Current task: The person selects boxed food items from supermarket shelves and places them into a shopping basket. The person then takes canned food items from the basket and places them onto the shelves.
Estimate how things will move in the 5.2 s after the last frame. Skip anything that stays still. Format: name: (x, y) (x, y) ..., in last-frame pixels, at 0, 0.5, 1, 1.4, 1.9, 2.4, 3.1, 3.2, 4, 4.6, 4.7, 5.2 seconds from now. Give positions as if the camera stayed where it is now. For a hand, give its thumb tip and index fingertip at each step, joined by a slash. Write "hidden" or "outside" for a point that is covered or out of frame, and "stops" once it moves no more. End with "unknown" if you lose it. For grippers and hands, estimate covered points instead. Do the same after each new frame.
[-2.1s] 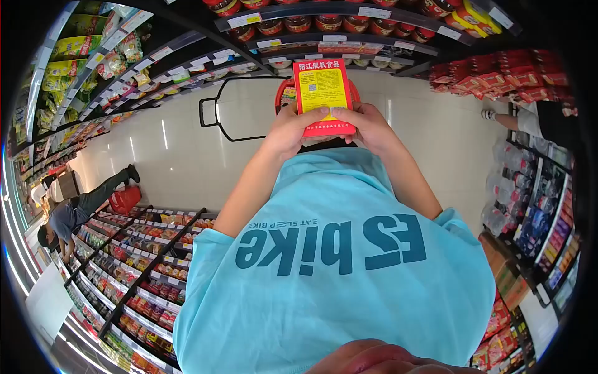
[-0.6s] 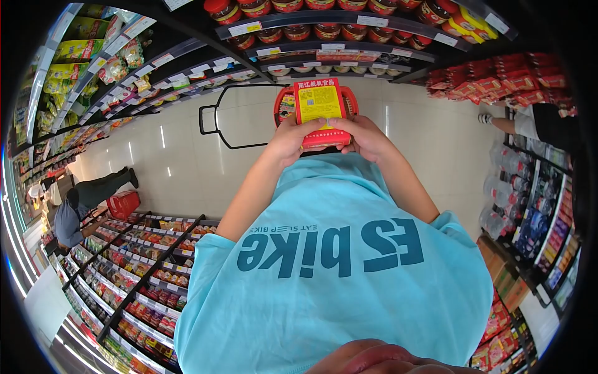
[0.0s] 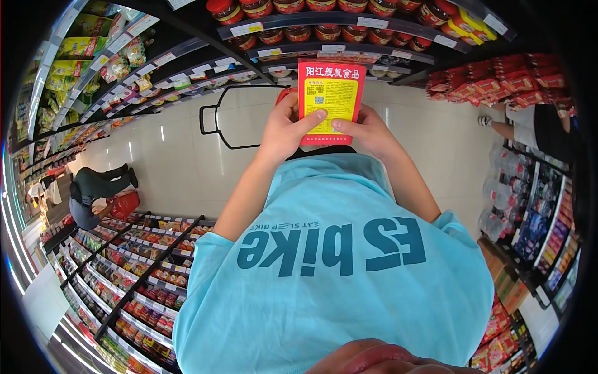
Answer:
red box with yellow label: (330, 103) (332, 99) (318, 109) (315, 131) (313, 126) (306, 105) (306, 105) (306, 105) (306, 105) hidden hidden hidden
red and white fermented black bean box: hidden hidden hidden hidden hidden hidden hidden hidden (324, 98) (290, 120) (285, 124) (254, 152)
left hand: (323, 112)/(317, 97) (327, 110)/(319, 93) (310, 106)/(312, 108) (307, 126)/(313, 128) (299, 135)/(299, 139) (286, 126)/(291, 130) (288, 121)/(294, 124) (287, 120)/(293, 123) (296, 123)/(288, 108) (282, 113)/(280, 101) (278, 121)/(275, 107) (244, 150)/(249, 136)
right hand: (334, 122)/(332, 108) (335, 121)/(331, 104) (326, 118)/(324, 119) (320, 132)/(316, 136) (311, 128)/(314, 131) (315, 117)/(325, 112) (328, 59)/(330, 58) (329, 59)/(331, 59) (329, 104)/(329, 92) (301, 109)/(303, 105) (296, 112)/(296, 108) (263, 144)/(263, 140)

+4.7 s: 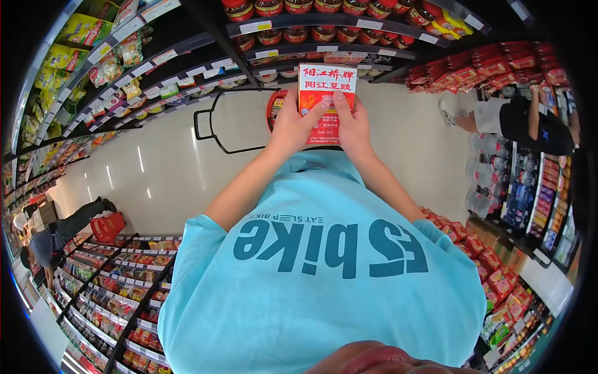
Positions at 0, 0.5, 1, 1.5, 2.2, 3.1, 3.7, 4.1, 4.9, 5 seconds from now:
red and white fermented black bean box: (326, 105) (297, 132) (289, 144) (276, 145) (279, 153) (298, 160) (275, 156) (276, 149) (275, 151) (274, 155)
left hand: (324, 100)/(313, 90) (292, 127)/(287, 118) (284, 152)/(275, 136) (273, 157)/(269, 137) (277, 172)/(267, 147) (261, 164)/(270, 141) (268, 163)/(254, 132) (269, 171)/(267, 144) (266, 164)/(272, 147) (266, 162)/(271, 147)
right hand: (339, 93)/(332, 92) (311, 122)/(304, 121) (303, 135)/(295, 132) (284, 161)/(282, 143) (290, 157)/(284, 146) (309, 166)/(280, 181) (304, 152)/(285, 146) (283, 175)/(285, 150) (283, 174)/(287, 151) (282, 177)/(283, 154)

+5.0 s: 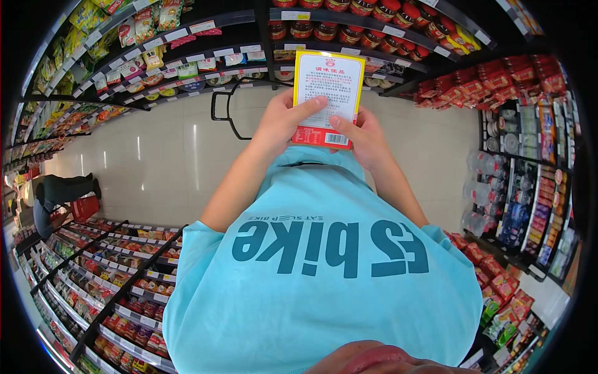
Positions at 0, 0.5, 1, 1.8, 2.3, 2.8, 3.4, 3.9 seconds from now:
red and white fermented black bean box: (326, 100) (330, 101) (342, 97) (380, 82) (395, 75) (402, 70) (406, 65) (466, 102)
left hand: (322, 99)/(321, 95) (326, 102)/(324, 96) (338, 106)/(335, 94) (383, 83)/(376, 81) (400, 77)/(387, 74) (408, 75)/(397, 67) (411, 72)/(400, 64) (445, 65)/(438, 67)
right hand: (334, 119)/(331, 105) (333, 116)/(329, 102) (349, 111)/(343, 101) (388, 88)/(378, 86) (404, 82)/(392, 79) (408, 81)/(397, 73) (412, 78)/(401, 70) (459, 107)/(450, 82)

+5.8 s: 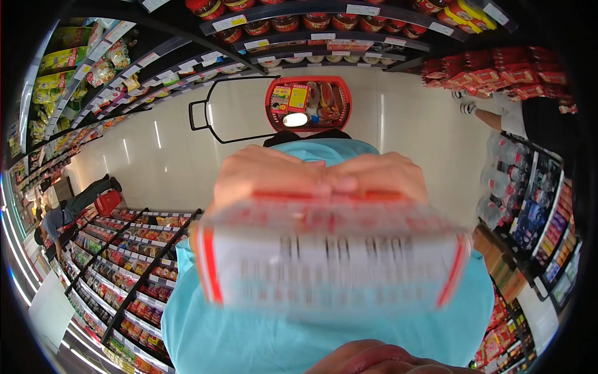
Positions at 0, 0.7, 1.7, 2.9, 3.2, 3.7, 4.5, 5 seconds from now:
red and white fermented black bean box: (333, 249) (327, 275) (311, 104) (225, 118) (237, 121) (245, 134) (269, 144) (314, 138)
left hand: (315, 227)/(318, 185) (301, 234)/(302, 199) (296, 139)/(289, 102) (195, 141)/(209, 121) (193, 143)/(208, 126) (201, 149)/(220, 136) (241, 143)/(258, 142) (283, 155)/(287, 155)
right hand: (335, 230)/(335, 181) (331, 233)/(329, 192) (309, 152)/(308, 113) (226, 168)/(233, 123) (230, 160)/(237, 146) (235, 174)/(243, 159) (264, 169)/(268, 164) (315, 141)/(313, 144)

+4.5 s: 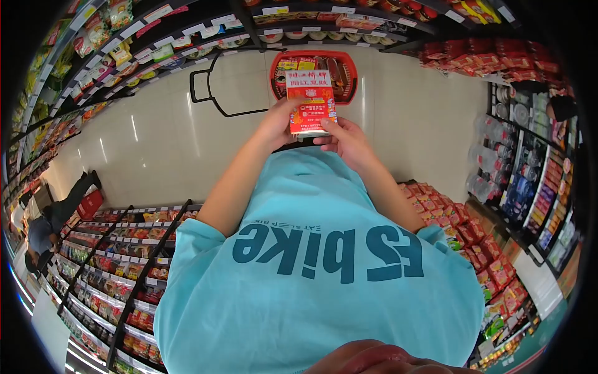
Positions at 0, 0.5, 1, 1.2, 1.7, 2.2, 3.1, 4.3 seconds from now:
red and white fermented black bean box: (311, 102) (331, 108) (332, 91) stops
red and white fermented black bean box: hidden hidden hidden hidden hidden hidden (332, 69) (275, 328)
left hand: (293, 92)/(309, 95) (315, 118)/(316, 120) (297, 123)/(302, 124) (301, 115)/(308, 118) (326, 94)/(331, 96) (328, 89)/(333, 92) (330, 73)/(320, 64) (258, 294)/(231, 282)
right hand: (326, 119)/(321, 118) (337, 109)/(333, 113) (332, 99)/(325, 103) (312, 100)/(308, 106) (343, 43)/(349, 32) (349, 20)/(349, 16) (343, 47)/(346, 32) (289, 291)/(292, 278)

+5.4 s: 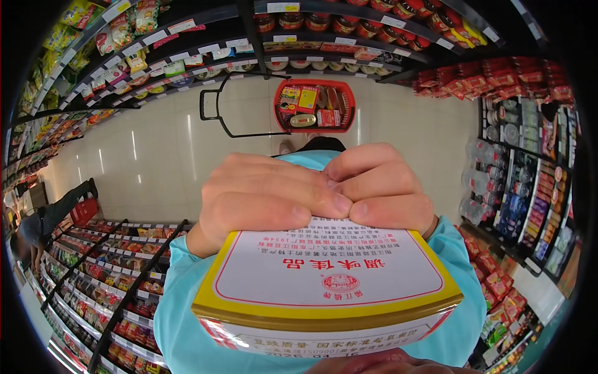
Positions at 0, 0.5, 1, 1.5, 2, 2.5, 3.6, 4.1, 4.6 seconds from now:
red and white fermented black bean box: (327, 279) (388, 257) (443, 106) (442, 97) (498, 166) (508, 174) (386, 67) (362, 68) (344, 78)
left hand: (313, 239)/(298, 214) (375, 218)/(359, 194) (431, 140)/(428, 89) (443, 109)/(428, 82) (491, 156)/(490, 135) (494, 149)/(493, 134) (379, 83)/(359, 64) (350, 86)/(338, 59) (328, 98)/(318, 71)
right hand: (329, 238)/(348, 212) (379, 215)/(396, 191) (449, 137)/(455, 90) (450, 110)/(442, 87) (488, 154)/(492, 133) (501, 163)/(507, 147) (396, 79)/(406, 51) (385, 78)/(393, 48) (356, 91)/(374, 50)

